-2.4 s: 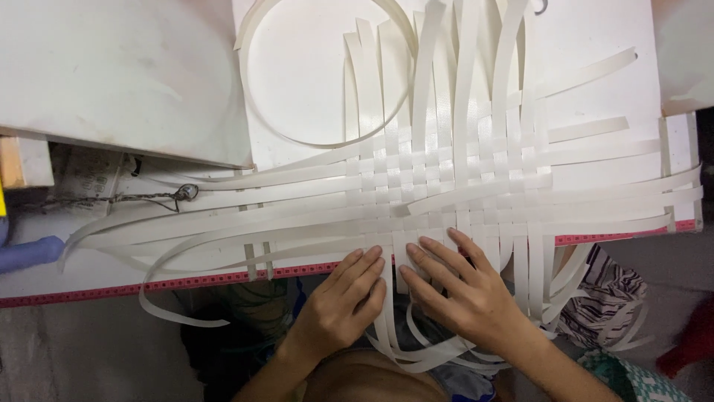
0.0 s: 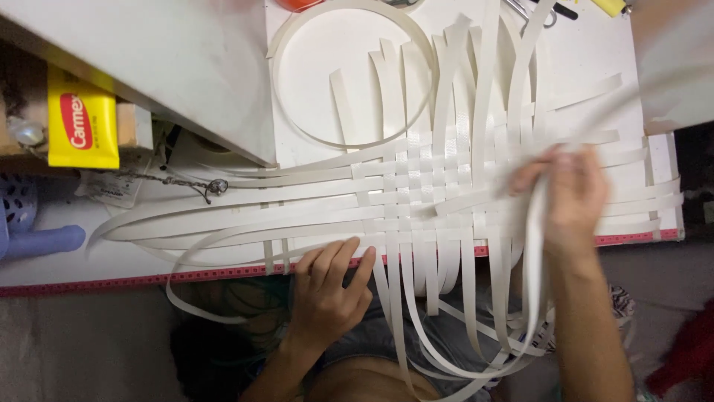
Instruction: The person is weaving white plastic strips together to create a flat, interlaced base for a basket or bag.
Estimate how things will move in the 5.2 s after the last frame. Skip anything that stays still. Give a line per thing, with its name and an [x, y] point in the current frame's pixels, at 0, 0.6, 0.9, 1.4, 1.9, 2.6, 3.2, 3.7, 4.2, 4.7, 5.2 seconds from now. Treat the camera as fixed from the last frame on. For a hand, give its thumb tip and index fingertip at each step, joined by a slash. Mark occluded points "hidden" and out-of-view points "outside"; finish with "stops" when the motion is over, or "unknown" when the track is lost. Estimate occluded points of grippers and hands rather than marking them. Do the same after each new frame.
long white plastic strip: [533, 279] [507, 284] [508, 281] [507, 282] [503, 282] [529, 335] [462, 331] [418, 328] [416, 322] [421, 320] [414, 319]
left hand: [357, 274]/[374, 253] [374, 260]/[379, 235] [376, 248]/[378, 221] [381, 236]/[377, 204] [373, 234]/[380, 197] [391, 227]/[394, 195] [389, 231]/[389, 199] [390, 231]/[391, 198] [393, 228]/[403, 209] [402, 243]/[408, 223] [406, 245]/[408, 221]
right hand: [570, 156]/[554, 168] [518, 166]/[502, 170] [518, 167]/[501, 171] [515, 166]/[495, 167] [504, 166]/[485, 170] [554, 225]/[531, 226] unknown

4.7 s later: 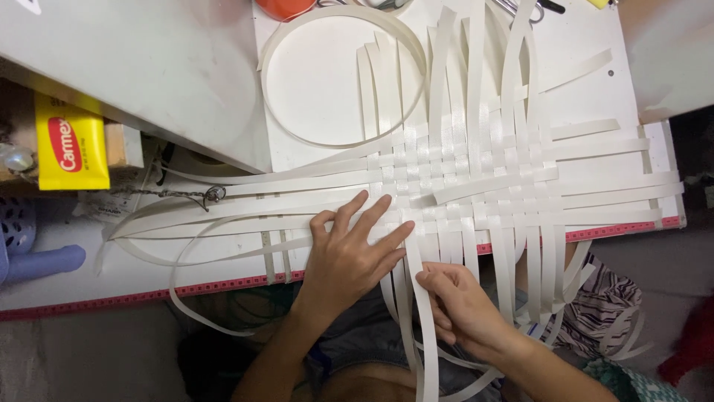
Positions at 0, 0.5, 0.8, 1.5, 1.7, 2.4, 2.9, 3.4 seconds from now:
long white plastic strip: [427, 324] [420, 323] [418, 322] [426, 323] [433, 322] [433, 322] [415, 312] [409, 294]
left hand: [404, 247]/[408, 226] [408, 249]/[409, 225] [407, 249]/[407, 224] [403, 244]/[400, 212] [407, 245]/[409, 220] [405, 243]/[401, 214] [391, 244]/[406, 209] [387, 243]/[393, 200]
right hand: [412, 270]/[430, 302] [411, 274]/[428, 304] [408, 271]/[424, 304] [410, 273]/[430, 301] [416, 274]/[437, 301] [414, 268]/[432, 295] [406, 242]/[424, 277] [405, 205]/[402, 203]

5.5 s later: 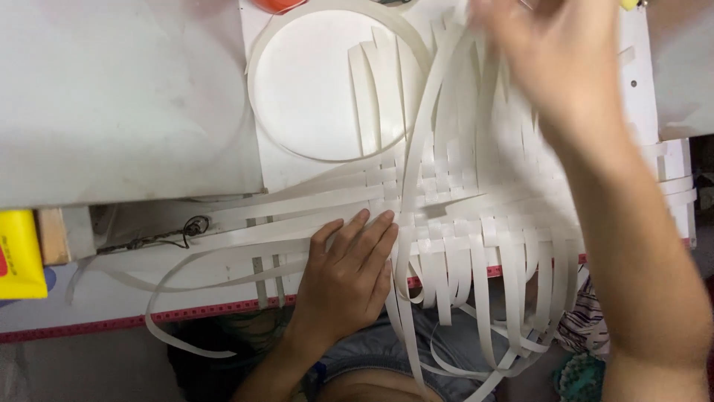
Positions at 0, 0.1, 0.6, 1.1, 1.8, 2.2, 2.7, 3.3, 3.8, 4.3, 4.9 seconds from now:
long white plastic strip: hidden [419, 132] [410, 130] [416, 131] [428, 144] [430, 165] [415, 160] [412, 166] [415, 164] [420, 165] [404, 169]
woven white strip base: [469, 201] [469, 201] [469, 201] [483, 200] stops
left hand: [388, 261]/[397, 225] [389, 259]/[396, 228] [396, 264]/[402, 232] [408, 275]/[400, 233] [402, 274]/[391, 271] [413, 266]/[394, 276] [420, 261]/[397, 274] [407, 246]/[397, 260] [403, 241]/[394, 248] [401, 241]/[395, 242] [415, 253]/[392, 267]

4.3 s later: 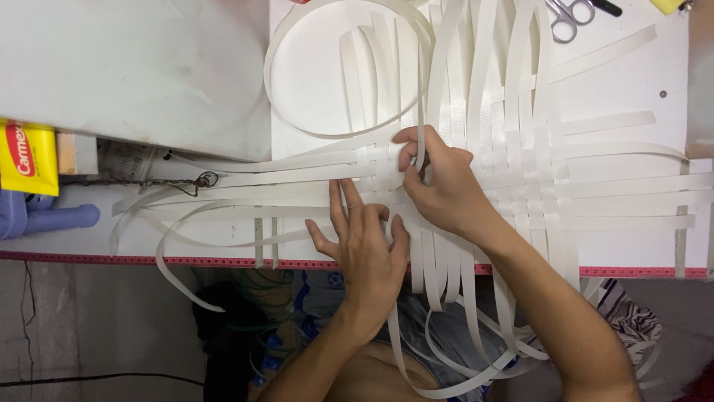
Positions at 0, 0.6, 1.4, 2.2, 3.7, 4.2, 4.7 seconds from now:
long white plastic strip: [421, 151] [406, 153] [405, 191] [403, 235] [363, 340] [418, 387] outside
woven white strip base: [477, 182] [477, 182] [470, 179] [475, 177] [480, 159] [472, 202] [472, 202]
left hand: [394, 221]/[388, 221] [406, 234]/[382, 244] [397, 276]/[384, 283] [426, 330]/[418, 338] unknown
right hand: [410, 170]/[401, 155] [387, 183]/[422, 184] [400, 142]/[439, 155] [395, 146]/[436, 158] [403, 106]/[424, 126] [424, 167]/[419, 150] outside

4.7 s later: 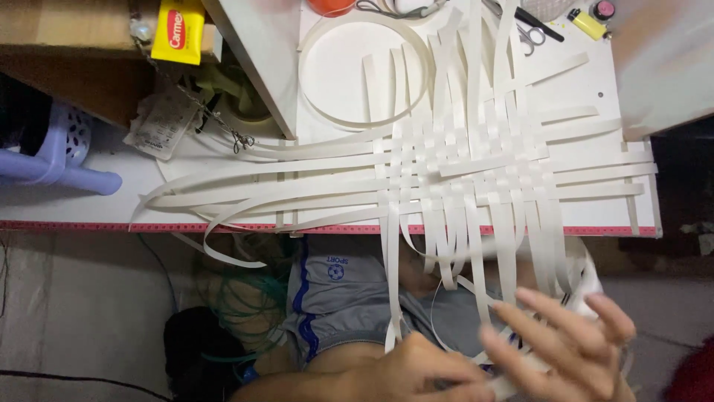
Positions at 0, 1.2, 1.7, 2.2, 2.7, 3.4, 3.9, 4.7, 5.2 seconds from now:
long white plastic strip: [547, 341] [503, 332] [367, 293] [347, 284] [327, 223] [375, 322] [307, 298] [331, 283] [301, 253]
woven white strip base: [466, 165] [466, 165] [466, 165] [466, 165] [466, 165] [466, 165] [481, 142] [483, 132] [484, 135]
left hand: [481, 394]/outside [488, 332]/[488, 316] [402, 196]/[404, 185] [403, 197]/[404, 180] [401, 203]/[404, 184] [349, 361]/[365, 390] [366, 349]/[380, 344] [341, 367]/[355, 359] [299, 260]/[327, 244]
right hand: [492, 359]/[488, 340] [525, 228]/[500, 269] [415, 207]/[416, 243] [409, 201]/[405, 234] [403, 197]/[396, 232] [414, 192]/[415, 224] [427, 172]/[419, 190] [426, 164]/[420, 184] [425, 165]/[421, 187]

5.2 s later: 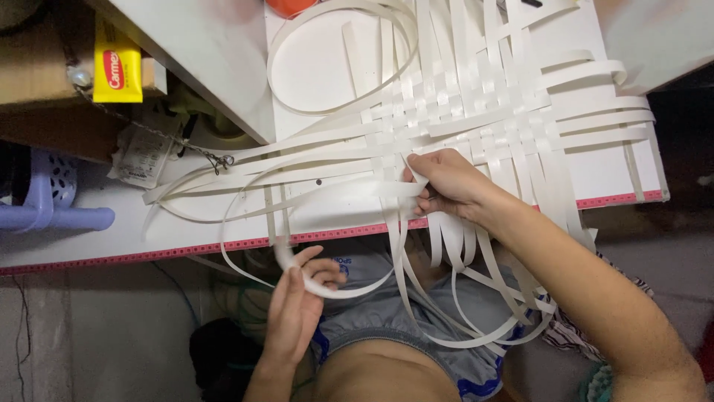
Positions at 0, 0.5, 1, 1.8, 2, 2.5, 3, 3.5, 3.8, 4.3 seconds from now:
long white plastic strip: [292, 266] [378, 349] [370, 312] [287, 280] [301, 311] [323, 331] [353, 355] [449, 338] [465, 340] [460, 301]
left hand: [291, 273]/[319, 252] [359, 401]/[366, 394] outside/[303, 396] [312, 263]/[289, 239] [305, 351]/[316, 353] [297, 373]/[300, 374] [331, 400]/[342, 392] outside outside [437, 384]/[445, 379]
right hand: [408, 158]/[407, 182] [409, 158]/[405, 182] [406, 161]/[402, 186] [403, 160]/[398, 187] [405, 159]/[399, 186] [406, 160]/[399, 185] [406, 165]/[399, 186] [403, 156]/[395, 184] [396, 147]/[399, 183] [403, 178]/[424, 203]

